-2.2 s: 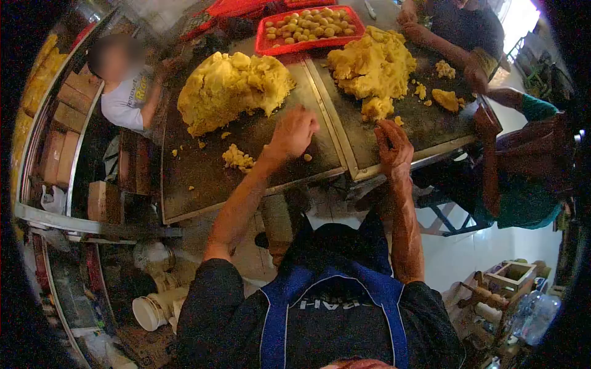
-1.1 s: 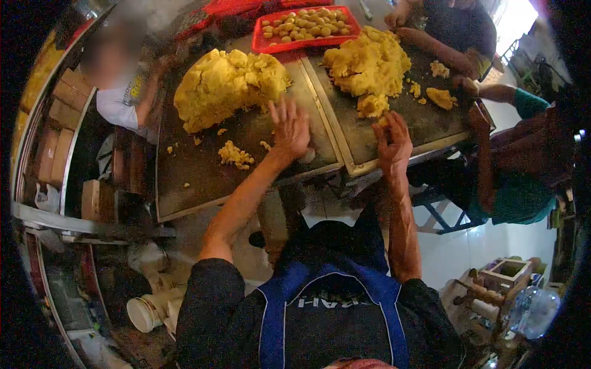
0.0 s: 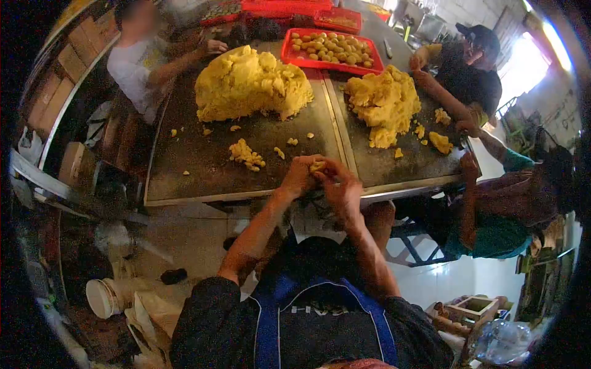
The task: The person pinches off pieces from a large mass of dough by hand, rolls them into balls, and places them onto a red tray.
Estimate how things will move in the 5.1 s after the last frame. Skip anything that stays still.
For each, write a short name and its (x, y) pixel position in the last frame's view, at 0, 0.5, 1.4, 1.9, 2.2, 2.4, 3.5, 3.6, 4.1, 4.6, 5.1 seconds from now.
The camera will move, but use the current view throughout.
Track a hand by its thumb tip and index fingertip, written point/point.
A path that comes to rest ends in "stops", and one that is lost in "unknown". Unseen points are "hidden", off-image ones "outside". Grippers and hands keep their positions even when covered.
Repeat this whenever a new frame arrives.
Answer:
small yellow dough ball: (317, 167) (322, 163) hidden hidden (338, 159) (328, 163) (294, 145) (295, 144) (294, 144) (283, 152) (291, 152)
left hand: (325, 170)/(324, 165) (332, 167)/(327, 159) (331, 153)/(334, 150) (338, 164)/(339, 156) (343, 159)/(342, 158) (337, 158)/(337, 155) (304, 141)/(303, 148) (300, 139)/(301, 149) (295, 142)/(295, 156) (274, 139)/(282, 151) (305, 145)/(299, 149)
right hand: (315, 175)/(317, 159) (322, 171)/(327, 151) (340, 168)/(344, 147) (332, 176)/(332, 153) (347, 164)/(354, 141) (334, 167)/(340, 145) (393, 168)/(395, 151) (385, 172)/(390, 154) (372, 162)/(370, 157) (330, 163)/(325, 156) (375, 167)/(382, 152)

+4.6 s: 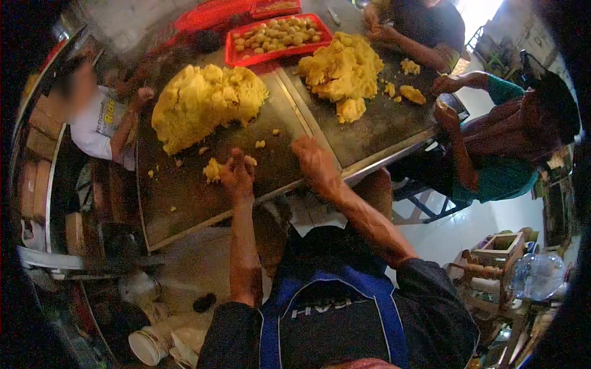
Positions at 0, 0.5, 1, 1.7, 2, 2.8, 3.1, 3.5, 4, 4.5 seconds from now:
small yellow dough ball: (248, 161) (256, 159) (268, 147) (290, 159) (292, 161) (283, 147) (242, 40) hidden hidden hidden
left hand: (235, 152)/(248, 161) (267, 148)/(264, 152) (273, 147)/(277, 162) (295, 157)/(289, 151) (293, 153)/(291, 155) (292, 143)/(270, 125) (267, 55)/(249, 43) (277, 136)/(275, 127) (311, 133)/(301, 129) (298, 128)/(294, 119)
right hand: (302, 154)/(295, 149) (352, 141)/(354, 124) (355, 134)/(359, 124) (369, 127)/(370, 121) (374, 129)/(374, 121) (360, 122)/(358, 117) (364, 122)/(366, 116) (362, 123)/(366, 116) (363, 118)/(371, 108) (365, 120)/(374, 107)

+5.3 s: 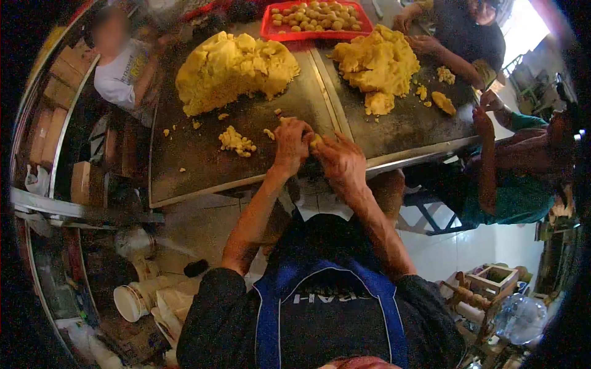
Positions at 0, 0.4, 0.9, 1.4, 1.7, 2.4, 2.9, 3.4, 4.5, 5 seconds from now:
small yellow dough ball: (315, 143) (313, 152) (320, 143) (321, 141) (322, 140) (324, 137) (298, 130) (286, 126) (286, 126) hidden
left hand: (307, 133)/(307, 126) (315, 152)/(320, 138) (326, 143)/(327, 135) (329, 136)/(325, 131) (332, 144)/(326, 131) (331, 138)/(328, 137) (306, 123)/(306, 129) (301, 124)/(298, 131) (300, 125)/(297, 136) (286, 125)/(287, 143)
right hand: (320, 153)/(320, 143) (318, 157)/(316, 142) (332, 153)/(319, 133) (336, 151)/(324, 125) (328, 147)/(326, 123) (338, 151)/(335, 125) (369, 106)/(371, 100) (378, 125)/(379, 128) (395, 130)/(397, 123) (390, 124)/(392, 115)

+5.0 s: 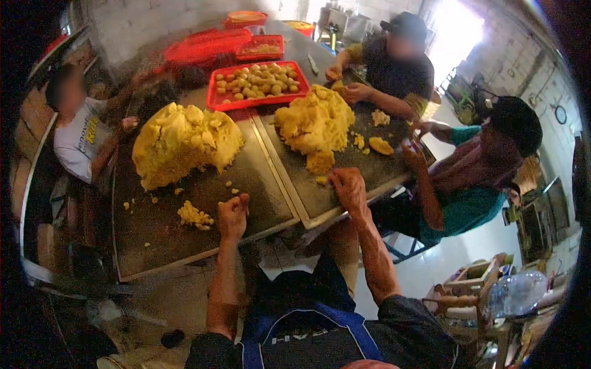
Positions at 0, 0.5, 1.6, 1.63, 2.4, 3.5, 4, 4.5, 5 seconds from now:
small yellow dough ball: hidden hidden hidden hidden (268, 205) hidden (265, 184) hidden hidden
left hand: (238, 198)/(242, 213) (247, 194)/(244, 213) (248, 199)/(246, 210) (248, 199)/(247, 210) (281, 207)/(273, 196) (274, 178)/(259, 160) (269, 187)/(251, 166) (235, 189)/(233, 179) (243, 192)/(239, 192)
right hand: (333, 179)/(333, 171) (339, 188)/(334, 180) (331, 187)/(334, 175) (332, 190)/(334, 179) (356, 166)/(358, 161) stops

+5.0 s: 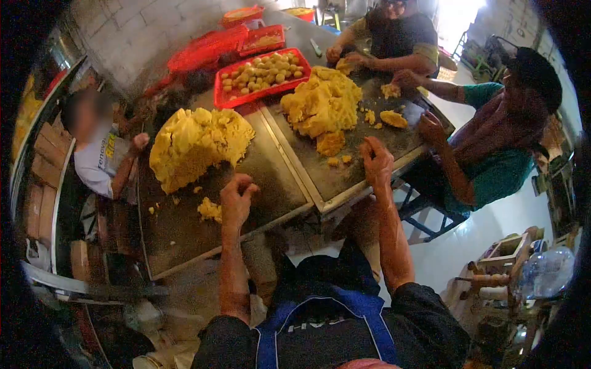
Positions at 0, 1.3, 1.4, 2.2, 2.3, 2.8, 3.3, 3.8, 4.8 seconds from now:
small yellow dough ball: hidden (313, 179) (286, 205) (276, 204) (269, 209) (273, 202) (277, 196) stops
left hand: (253, 183)/(249, 183) (276, 176)/(269, 166) (265, 171)/(256, 163) (272, 201)/(270, 195) (257, 198)/(249, 189) (285, 197)/(283, 195) (289, 194)/(284, 187) (284, 189)/(281, 192) (292, 196)/(277, 174)
right hand: (365, 147)/(368, 141) (317, 183)/(314, 180) (293, 206)/(293, 205) (276, 204)/(277, 197) (273, 214)/(274, 205) (287, 206)/(273, 187) (286, 203)/(278, 178) (287, 201)/(282, 179) (280, 200)/(277, 177)

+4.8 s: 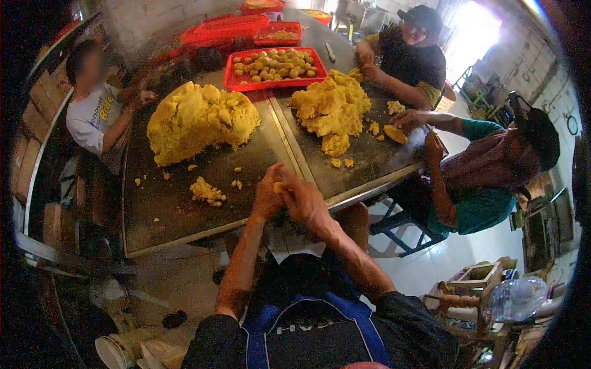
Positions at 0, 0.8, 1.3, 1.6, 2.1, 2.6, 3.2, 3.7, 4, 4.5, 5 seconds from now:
small yellow dough ball: (279, 187) (278, 186) (277, 185) (282, 187) (269, 186) (251, 183) (265, 182) (276, 180) (282, 182) stops
oblong yellow dough piece: hidden hidden hidden hidden hidden (343, 169) (349, 160) (352, 152) (352, 154) (366, 161) (366, 161)
left hand: (293, 189)/(282, 165) (295, 185)/(287, 172) (289, 180)/(282, 173) (300, 182)/(293, 178) (288, 180)/(283, 186) (264, 175)/(262, 185) (263, 176)/(259, 188) (284, 178)/(280, 171) (282, 173)/(280, 170) (285, 179)/(269, 155) (289, 186)/(279, 169)
right hand: (285, 190)/(287, 167) (296, 192)/(281, 177) (285, 196)/(284, 172) (321, 171)/(334, 154) (334, 147)/(334, 138) (346, 169)/(345, 159) (351, 161)/(344, 150) (352, 154)/(350, 146) (355, 158)/(352, 149) (394, 131)/(404, 108) (453, 173)/(453, 122)

